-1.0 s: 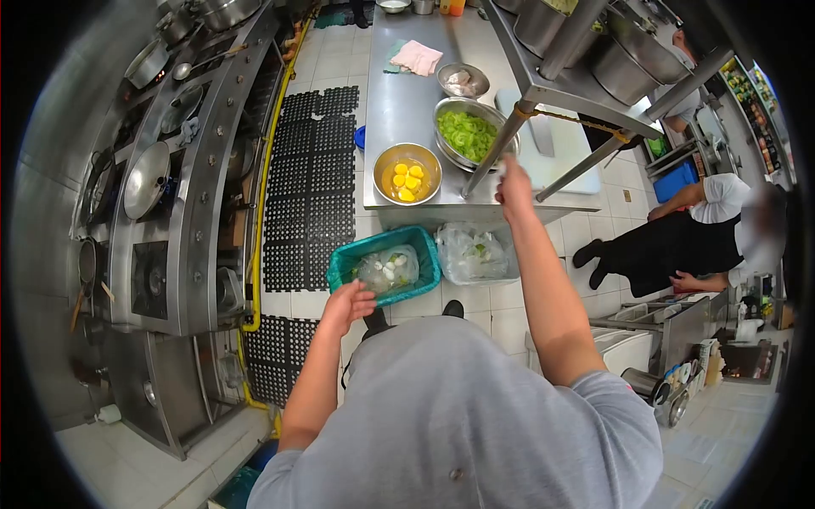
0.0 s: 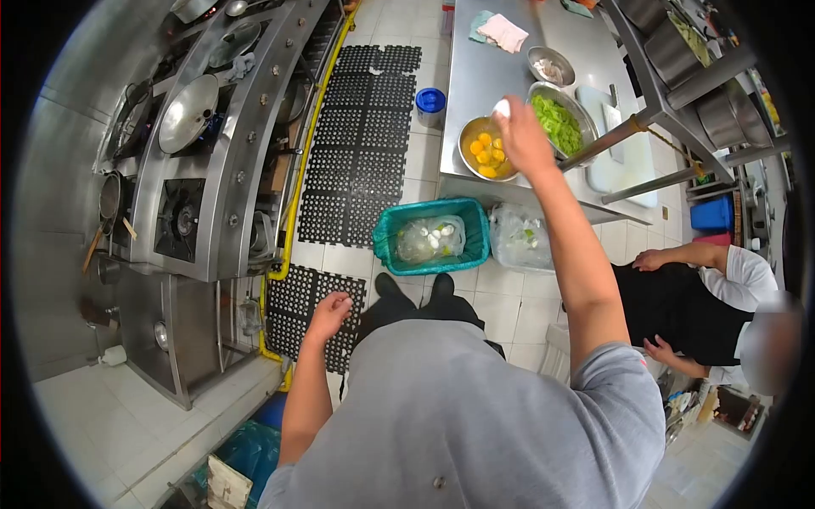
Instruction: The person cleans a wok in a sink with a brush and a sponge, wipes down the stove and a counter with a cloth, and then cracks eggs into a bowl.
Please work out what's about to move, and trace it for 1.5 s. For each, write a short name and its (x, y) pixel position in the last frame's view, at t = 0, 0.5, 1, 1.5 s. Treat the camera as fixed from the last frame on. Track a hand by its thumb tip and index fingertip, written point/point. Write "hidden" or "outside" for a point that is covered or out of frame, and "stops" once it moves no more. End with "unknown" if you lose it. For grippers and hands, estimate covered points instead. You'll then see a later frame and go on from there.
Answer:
white eggshell: (502, 109) (456, 207) hidden hidden
left hand: (348, 299)/(348, 299) (293, 358)/(293, 363) (265, 247)/(266, 251) (302, 160)/(300, 163)
right hand: (497, 115)/(508, 100) (444, 217)/(466, 201) (398, 280)/(406, 287) (404, 67)/(411, 67)

